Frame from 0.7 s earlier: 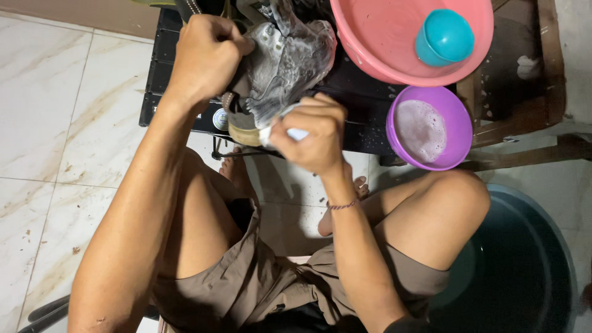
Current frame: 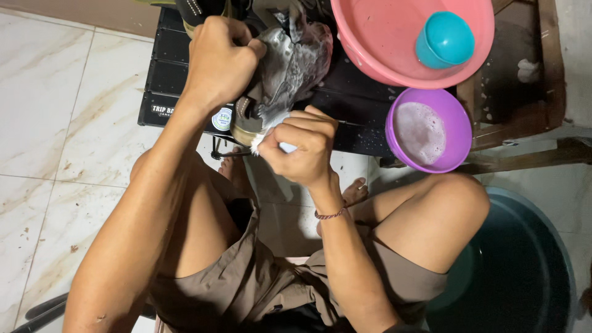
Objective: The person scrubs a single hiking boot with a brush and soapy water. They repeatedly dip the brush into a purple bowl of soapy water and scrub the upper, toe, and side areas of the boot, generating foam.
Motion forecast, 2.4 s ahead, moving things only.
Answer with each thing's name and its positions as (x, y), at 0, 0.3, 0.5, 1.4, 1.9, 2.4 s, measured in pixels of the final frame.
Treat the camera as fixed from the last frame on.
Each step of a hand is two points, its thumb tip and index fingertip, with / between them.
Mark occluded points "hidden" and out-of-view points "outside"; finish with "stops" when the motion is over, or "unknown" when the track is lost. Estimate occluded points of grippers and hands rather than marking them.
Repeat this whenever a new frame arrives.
white scrub brush: (275, 140) (276, 138) (303, 125) (318, 116) (286, 128) (260, 124)
soapy grey-brown hiking boot: (280, 74) (279, 76) (281, 75) (286, 70) (278, 67) (267, 61)
left hand: (259, 48)/(250, 61) (259, 48)/(245, 64) (256, 48)/(243, 64) (262, 45)/(254, 65) (253, 43)/(239, 62) (235, 38)/(220, 50)
right hand: (275, 124)/(287, 148) (282, 129)/(292, 154) (312, 116)/(317, 139) (327, 119)/(325, 144) (298, 130)/(306, 153) (274, 126)/(281, 148)

